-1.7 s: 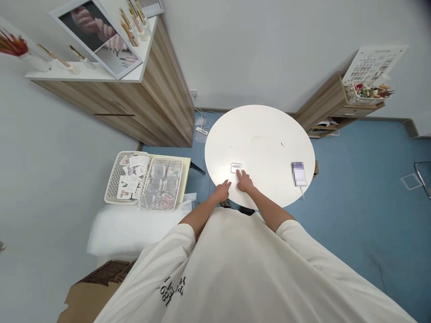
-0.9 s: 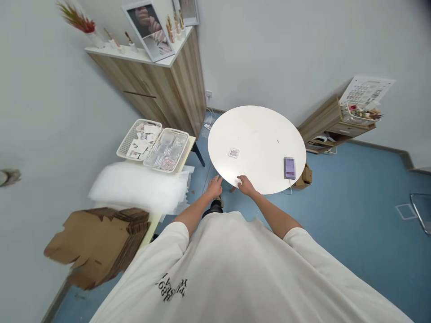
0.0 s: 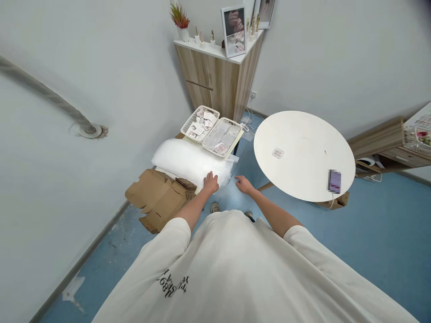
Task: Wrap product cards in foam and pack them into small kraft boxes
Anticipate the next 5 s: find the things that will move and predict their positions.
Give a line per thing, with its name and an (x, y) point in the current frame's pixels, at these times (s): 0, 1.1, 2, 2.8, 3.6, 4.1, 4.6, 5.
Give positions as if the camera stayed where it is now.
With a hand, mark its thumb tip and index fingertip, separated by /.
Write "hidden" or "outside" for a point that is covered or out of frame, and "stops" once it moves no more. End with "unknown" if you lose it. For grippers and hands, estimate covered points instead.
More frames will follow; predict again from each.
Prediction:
small clear product card case: (277, 153) (277, 153) (277, 153) (277, 153) (277, 153) (278, 153) (281, 154) (295, 167)
white foam sheet: (192, 162) (189, 161) (257, 167) (311, 158) (319, 148) stops
left hand: (216, 185)/(217, 178) (212, 184)/(218, 175) (262, 176)/(262, 170) (286, 177)/(286, 173) (303, 166)/(296, 160) (279, 155)/(282, 151) (281, 157)/(285, 154) (294, 172)/(299, 167)
right hand: (237, 182)/(234, 178) (219, 169)/(222, 166) (286, 165)/(285, 160) (318, 149)/(316, 143) (300, 182)/(297, 176) (299, 178)/(297, 171) (302, 182)/(299, 178) (298, 186)/(296, 181)

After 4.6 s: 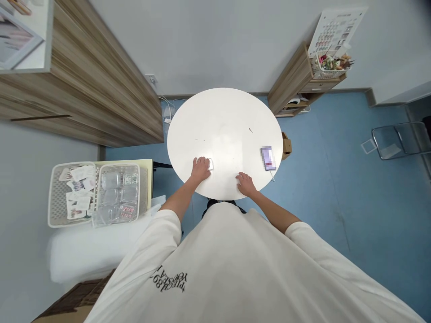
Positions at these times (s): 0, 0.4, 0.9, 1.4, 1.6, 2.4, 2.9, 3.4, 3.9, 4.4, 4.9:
small clear product card case: (207, 164) (228, 169) (228, 169) (227, 169) (227, 169) (227, 169) (227, 169) (227, 169) (229, 169) (229, 173) (228, 177)
left hand: (207, 171)/(210, 162) (228, 178)/(231, 169) (229, 175)/(231, 168) (223, 168)/(222, 164) (229, 180)/(226, 170) (212, 181)/(217, 177) (211, 179)/(215, 178) (213, 171)/(216, 164) (222, 176)/(229, 170) (224, 178)/(227, 172) (225, 181)/(226, 175)
right hand: (240, 184)/(236, 178) (239, 189)/(236, 183) (240, 186)/(236, 184) (237, 169)/(236, 169) (235, 170)/(234, 171) (240, 183)/(239, 183) (240, 179)/(239, 179) (239, 167)/(238, 169) (239, 166)/(238, 168) (234, 180)/(229, 173) (230, 180)/(228, 176)

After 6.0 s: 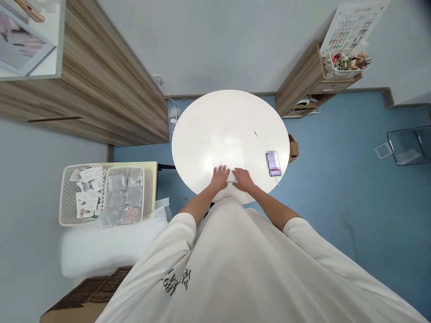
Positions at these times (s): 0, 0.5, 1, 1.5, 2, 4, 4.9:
right hand: (234, 183)/(233, 172) (233, 187)/(232, 176) (235, 177)/(235, 167) (243, 179)/(246, 170) (242, 174)/(246, 170) (233, 181)/(228, 173) (236, 185)/(229, 174)

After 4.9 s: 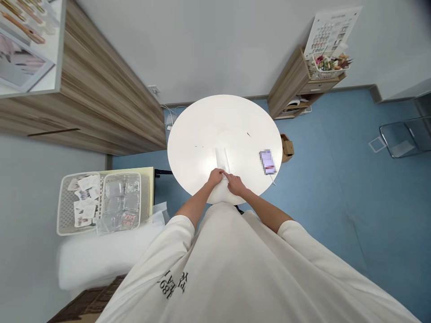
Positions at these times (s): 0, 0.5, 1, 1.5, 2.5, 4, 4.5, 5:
white foam sheet: (222, 163) (222, 163) (223, 165) (222, 169) (222, 166) (185, 166) stops
left hand: (221, 175)/(225, 172) (221, 180)/(226, 174) (224, 181)/(225, 173) (223, 181)/(224, 177) (220, 182)/(222, 169) (183, 181)/(185, 167) (201, 197)/(198, 184) (193, 230)/(185, 218)
right hand: (231, 184)/(224, 175) (231, 183)/(225, 179) (233, 182)/(227, 173) (228, 179)/(225, 175) (228, 172)/(226, 167) (203, 177)/(202, 170) (219, 189)/(215, 184) (206, 214)/(202, 208)

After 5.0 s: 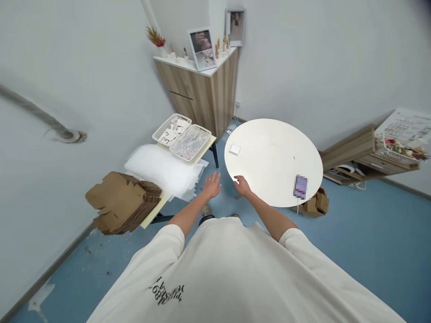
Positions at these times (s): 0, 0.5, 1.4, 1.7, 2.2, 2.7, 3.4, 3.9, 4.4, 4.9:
kraft box blank: (114, 201) (114, 201) (114, 201) (114, 201) (121, 197) (121, 196) (104, 195) (103, 183) (167, 145) (244, 151)
left hand: (220, 185)/(220, 174) (166, 196)/(166, 189) (125, 224)/(121, 219) (125, 223)/(122, 218) (123, 223)/(121, 218) (117, 226)/(122, 221) (91, 228)/(100, 215) (91, 215)/(89, 200) (159, 173)/(159, 161) (235, 168)/(238, 159)
right hand: (235, 182)/(234, 177) (179, 188)/(176, 184) (132, 214)/(128, 206) (135, 214)/(129, 211) (134, 209)/(140, 196) (137, 204)/(138, 196) (130, 200)/(124, 193) (127, 187)/(114, 175) (187, 164)/(181, 148) (257, 168)/(258, 154)

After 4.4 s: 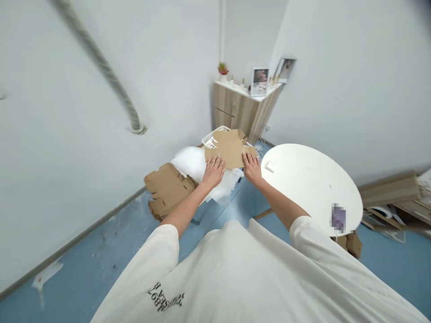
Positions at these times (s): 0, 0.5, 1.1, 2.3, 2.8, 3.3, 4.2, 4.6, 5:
kraft box blank: (229, 149) (293, 167) (303, 181) (298, 180) stops
left hand: (224, 170)/(225, 160) (284, 181)/(288, 173) (289, 186)/(296, 185) (290, 189)/(290, 184) (295, 188)/(295, 185) stops
right hand: (246, 168)/(245, 153) (307, 185)/(308, 172) (309, 200)/(310, 194) (302, 194)/(305, 191) (309, 189)/(308, 189) (317, 179)/(311, 181) (312, 180)/(310, 180) (317, 183)/(312, 184) (300, 191)/(306, 182)

